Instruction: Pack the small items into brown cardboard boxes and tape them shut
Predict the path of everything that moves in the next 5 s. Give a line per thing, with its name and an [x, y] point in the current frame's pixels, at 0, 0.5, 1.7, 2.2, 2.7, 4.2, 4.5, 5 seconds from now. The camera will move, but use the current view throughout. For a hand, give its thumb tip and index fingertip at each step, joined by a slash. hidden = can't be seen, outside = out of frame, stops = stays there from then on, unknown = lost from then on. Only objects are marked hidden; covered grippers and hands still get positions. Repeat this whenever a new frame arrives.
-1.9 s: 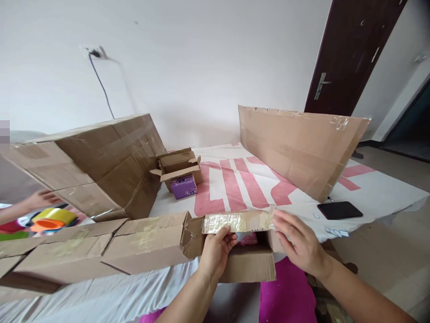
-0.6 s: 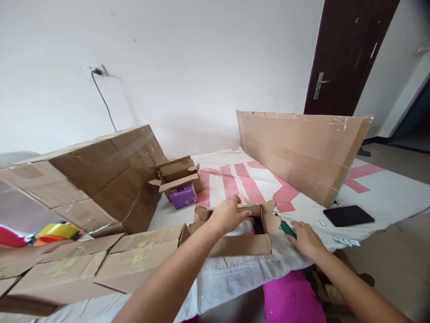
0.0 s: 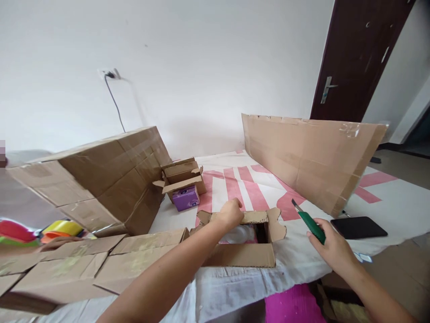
small brown cardboard box with tabbed flaps: [241, 239] [237, 243] [239, 236] [241, 239] [241, 242] [213, 205] [174, 213] [164, 217]
green utility knife: [311, 224] [263, 211] outside [342, 298] [323, 266] [284, 252] stops
pink and white wet wipes pack: [241, 235] [241, 235] [241, 235] [241, 235] [241, 235] [242, 187] [257, 208] [226, 181]
left hand: [240, 216]/[241, 208] [247, 208]/[240, 207] [252, 241]/[258, 237] [222, 271]/[229, 266] [231, 245]/[234, 238] [207, 217]/[209, 209] [169, 228]/[172, 218] unknown
right hand: [309, 232]/[309, 222] [264, 223]/[261, 209] outside unknown

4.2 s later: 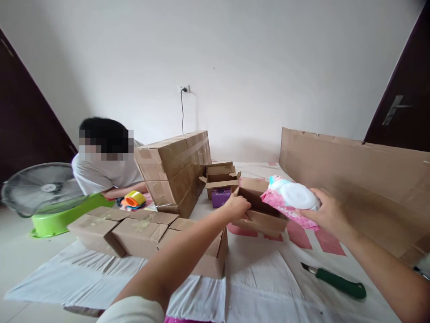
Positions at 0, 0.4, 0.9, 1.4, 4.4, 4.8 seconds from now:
small brown cardboard box with tabbed flaps: [259, 211] [219, 209] [220, 177] stops
pink and white wet wipes pack: [292, 201] [304, 226] [271, 191] [270, 223] [220, 193] [220, 193]
small brown cardboard box: [198, 249] [198, 249] [198, 249] [198, 249] [235, 263] [271, 270]
left hand: [247, 220]/[248, 213] [213, 219]/[215, 212] unknown
right hand: [300, 208]/[304, 192] [313, 232]/[315, 217] [282, 199]/[278, 184] [280, 228]/[285, 204] [256, 279]/[263, 230] [306, 288]/[303, 248]

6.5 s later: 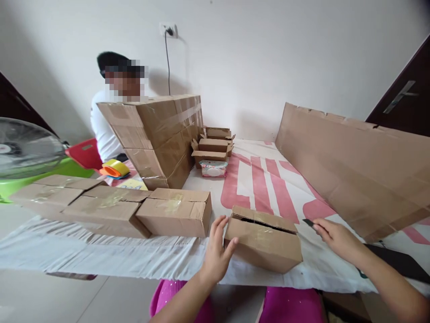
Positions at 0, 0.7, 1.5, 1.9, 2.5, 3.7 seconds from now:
green utility knife: [336, 244] hidden hidden [322, 258] stops
small brown cardboard box: [263, 239] [264, 250] [267, 242] [267, 244] [272, 247] [272, 247]
tiny paper slip: hidden hidden [231, 236] [224, 238] [246, 270] [259, 280]
left hand: [234, 239]/[230, 221] [229, 272]/[239, 251] [230, 239]/[233, 230] [225, 236]/[219, 236] [238, 272]/[245, 271] [252, 282]/[260, 281]
right hand: [313, 227]/[309, 229] [283, 253]/[277, 242] [260, 265]/[258, 246] [260, 263]/[257, 245] [255, 271]/[252, 277] [265, 277]/[261, 283]

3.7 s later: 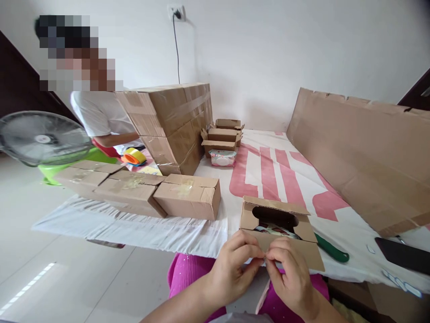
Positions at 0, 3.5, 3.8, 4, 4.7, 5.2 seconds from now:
white and yellow soft packet: [277, 232] [277, 232] [277, 232] [277, 232] [268, 220] [266, 217]
tiny paper slip: [265, 257] [405, 285] [423, 287] [386, 247] hidden hidden
right hand: [270, 256]/[266, 260] [416, 281]/[411, 283] [423, 273]/[428, 281] [393, 246]/[390, 243] [295, 231]/[279, 228] [282, 222]/[282, 218]

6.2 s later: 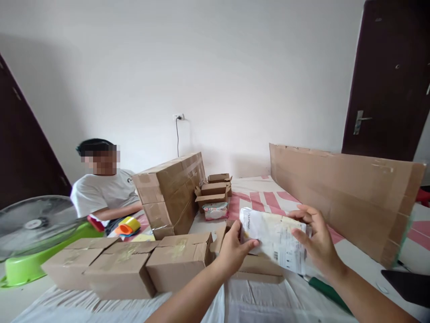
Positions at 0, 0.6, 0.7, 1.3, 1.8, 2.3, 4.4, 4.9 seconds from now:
small brown cardboard box: [250, 256] [250, 256] [250, 256] [250, 256] [216, 212] [200, 209] [209, 197] [209, 197]
white and yellow soft packet: [274, 239] [273, 205] [273, 212] [269, 244] [240, 236] [212, 229] [209, 209] [209, 209]
left hand: [259, 239]/[250, 224] [250, 219]/[241, 204] [241, 253]/[236, 236] [239, 275]/[235, 248] [237, 277]/[237, 262] unknown
right hand: [290, 229]/[291, 212] [286, 213]/[282, 205] unknown

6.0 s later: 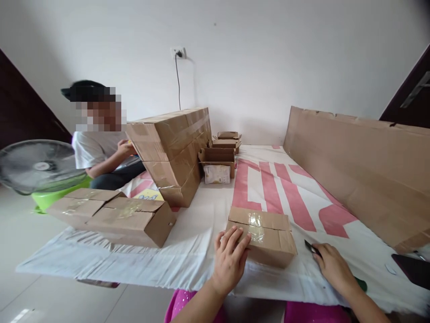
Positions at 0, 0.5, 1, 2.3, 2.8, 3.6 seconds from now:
green utility knife: [336, 266] [273, 227] [292, 223] [328, 257] [345, 271] [345, 271]
small brown cardboard box: [261, 236] [262, 237] [261, 236] [256, 234] [269, 240] [269, 244]
left hand: [245, 247]/[251, 237] [248, 247]/[251, 235] [247, 246]/[251, 235] [230, 235]/[225, 221] [241, 247]/[242, 245] [243, 255]/[244, 250]
right hand: [316, 252]/[312, 247] [257, 225]/[249, 225] [270, 225]/[265, 232] [311, 240]/[305, 235] [321, 251]/[306, 249] [286, 258]/[282, 248]

